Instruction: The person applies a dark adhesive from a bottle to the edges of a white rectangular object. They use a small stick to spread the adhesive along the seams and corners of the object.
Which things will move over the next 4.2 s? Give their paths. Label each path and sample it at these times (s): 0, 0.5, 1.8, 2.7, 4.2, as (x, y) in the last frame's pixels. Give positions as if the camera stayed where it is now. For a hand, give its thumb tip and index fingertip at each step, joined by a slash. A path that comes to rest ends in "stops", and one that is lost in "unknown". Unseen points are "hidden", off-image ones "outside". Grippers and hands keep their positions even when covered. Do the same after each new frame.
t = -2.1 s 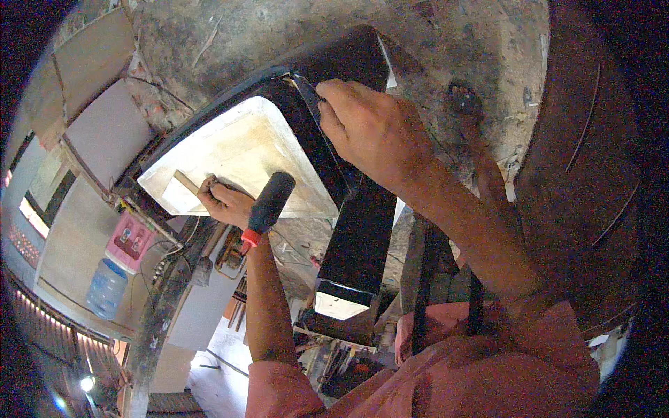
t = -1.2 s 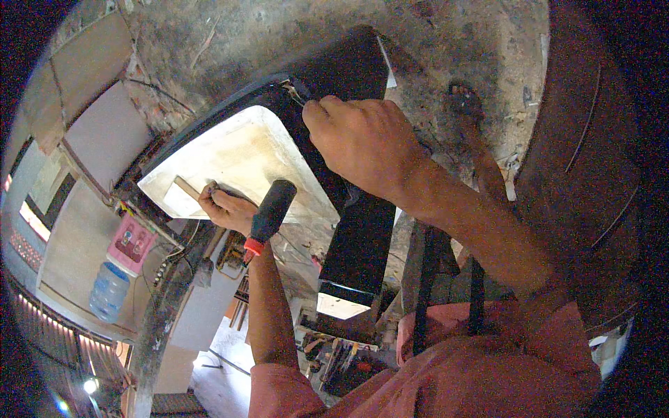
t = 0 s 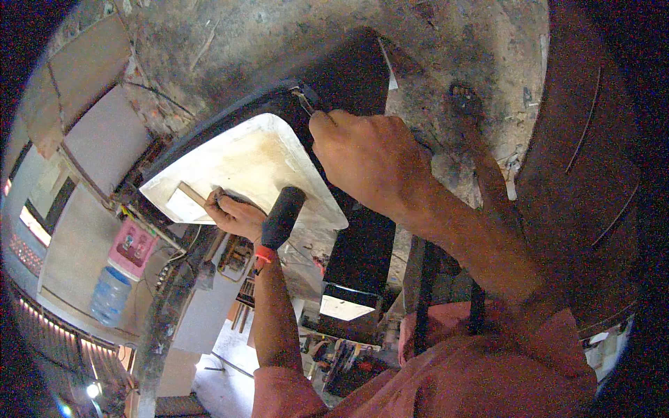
thin metal cutter blade: (306, 104) (307, 105) (309, 109) (308, 107) (311, 122)

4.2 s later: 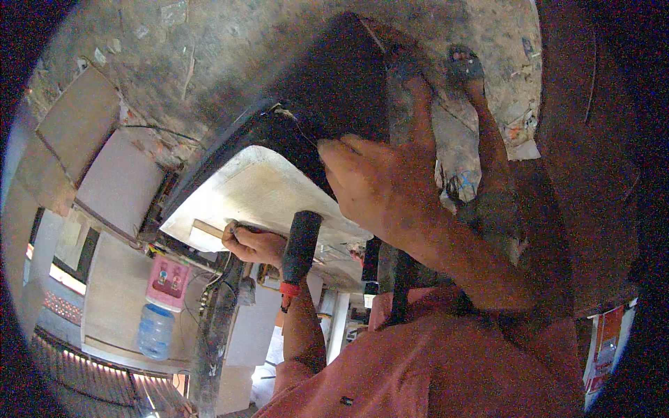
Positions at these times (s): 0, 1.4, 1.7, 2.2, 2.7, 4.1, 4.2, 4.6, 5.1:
thin metal cutter blade: (307, 137) (295, 132) (299, 129) (311, 136) (308, 135) (307, 138) (323, 151) (327, 152) (299, 131)
right hand: (332, 163)/(333, 161) (323, 158)/(317, 153) (325, 154)/(322, 149) (337, 174)/(331, 155) (332, 176)/(330, 160) (334, 181)/(329, 157) (339, 184)/(334, 160) (341, 183)/(337, 161) (331, 173)/(326, 151)

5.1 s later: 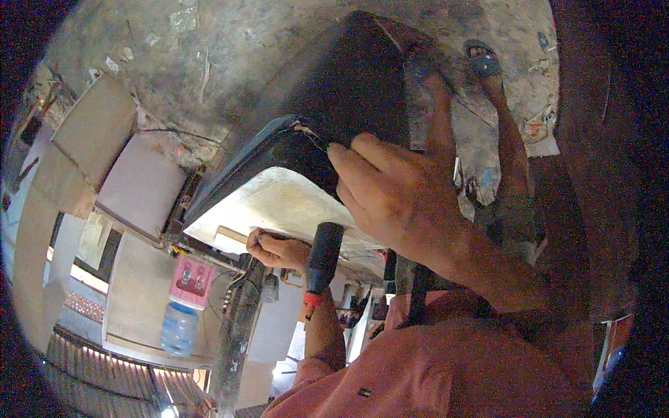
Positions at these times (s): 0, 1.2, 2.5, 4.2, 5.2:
thin metal cutter blade: (320, 144) (324, 142) (315, 136) (311, 129) (310, 131)
right hand: (353, 185)/(347, 164) (346, 177)/(337, 153) (346, 173)/(336, 156) (342, 164)/(337, 155) (344, 171)/(340, 159)

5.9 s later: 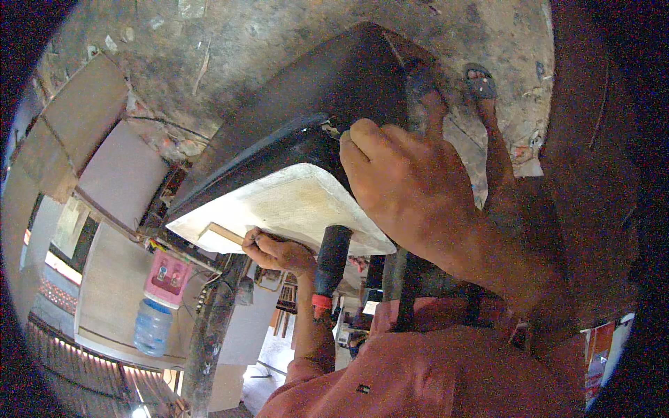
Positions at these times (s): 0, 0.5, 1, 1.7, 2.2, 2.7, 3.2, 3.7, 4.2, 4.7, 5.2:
thin metal cutter blade: (336, 133) (343, 142) (340, 153) (334, 140) (408, 136) (457, 151) (451, 266) (478, 214) (367, 127) (364, 128) (377, 153)
left hand: (255, 237)/(257, 230) (254, 236)/(257, 230) (252, 236)/(255, 230) (250, 233)/(252, 225) (249, 226)/(249, 217) (267, 217)/(261, 210) (403, 262)/(409, 245) (416, 248)/(416, 253) (455, 244)/(455, 236) (452, 243)/(448, 251) (446, 243)/(444, 246)
right hand: (364, 176)/(358, 158) (369, 179)/(364, 159) (365, 193)/(368, 178) (350, 176)/(352, 166) (425, 162)/(421, 145) (474, 160)/(468, 146) (467, 263)/(464, 251) (476, 228)/(471, 214) (371, 134)/(361, 117) (374, 137)/(365, 124) (386, 162)/(379, 150)

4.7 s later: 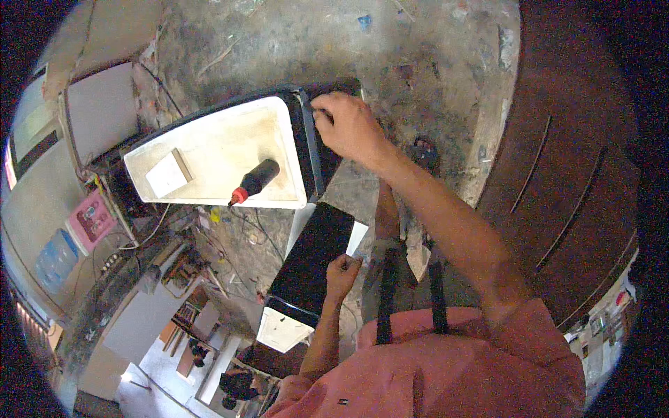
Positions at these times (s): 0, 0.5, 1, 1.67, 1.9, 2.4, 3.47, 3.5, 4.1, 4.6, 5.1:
thin metal cutter blade: (317, 110) (318, 134) (316, 130) (312, 113) (316, 135) (319, 128) (345, 154) (351, 155) (336, 182) (370, 232) (373, 228)
left hand: (359, 259)/(353, 267) (353, 258)/(351, 260) (360, 257)/(359, 250) (362, 260)/(363, 252) (364, 259)/(365, 251) (364, 256)/(365, 248) (352, 227)/(355, 219) (351, 221)/(354, 214) (370, 251)/(375, 246) (363, 256)/(369, 250) (375, 262)/(370, 244)
right hand: (320, 115)/(318, 110) (321, 140)/(320, 135) (318, 129)/(319, 129) (319, 121)/(317, 115) (324, 139)/(325, 135) (326, 135)/(327, 133) (353, 156)/(333, 138) (356, 158)/(336, 137) (326, 173)/(308, 133) (358, 221)/(338, 207) (383, 223)/(376, 212)

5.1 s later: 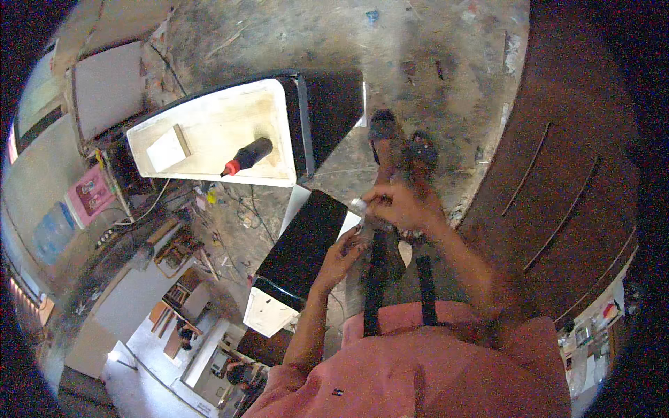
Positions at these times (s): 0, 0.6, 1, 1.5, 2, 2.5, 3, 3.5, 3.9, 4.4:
black glue bottle with red nozzle cap: (250, 156) (250, 156) (253, 165) (448, 191) (462, 141) (499, 105) (471, 112) (381, 129) (354, 100) (333, 89)
thin metal cutter blade: (361, 213) (305, 227) (192, 139) (185, 114) (183, 114) (181, 113) (185, 112) stops
left hand: (361, 248)/(358, 231) (314, 235)/(321, 235) (204, 147)/(212, 147) (194, 113)/(202, 114) (193, 115)/(200, 119) (192, 113)/(194, 115) (194, 113)/(195, 113) (195, 114)/(201, 116) stops
right hand: (371, 209)/(364, 199) (335, 204)/(331, 185) (265, 172)/(254, 148) (437, 201)/(452, 184) (455, 155)/(476, 123) (529, 122)/(508, 105) (495, 108)/(470, 102) (423, 119)/(405, 101) (361, 93)/(365, 74) (324, 96)/(342, 74)

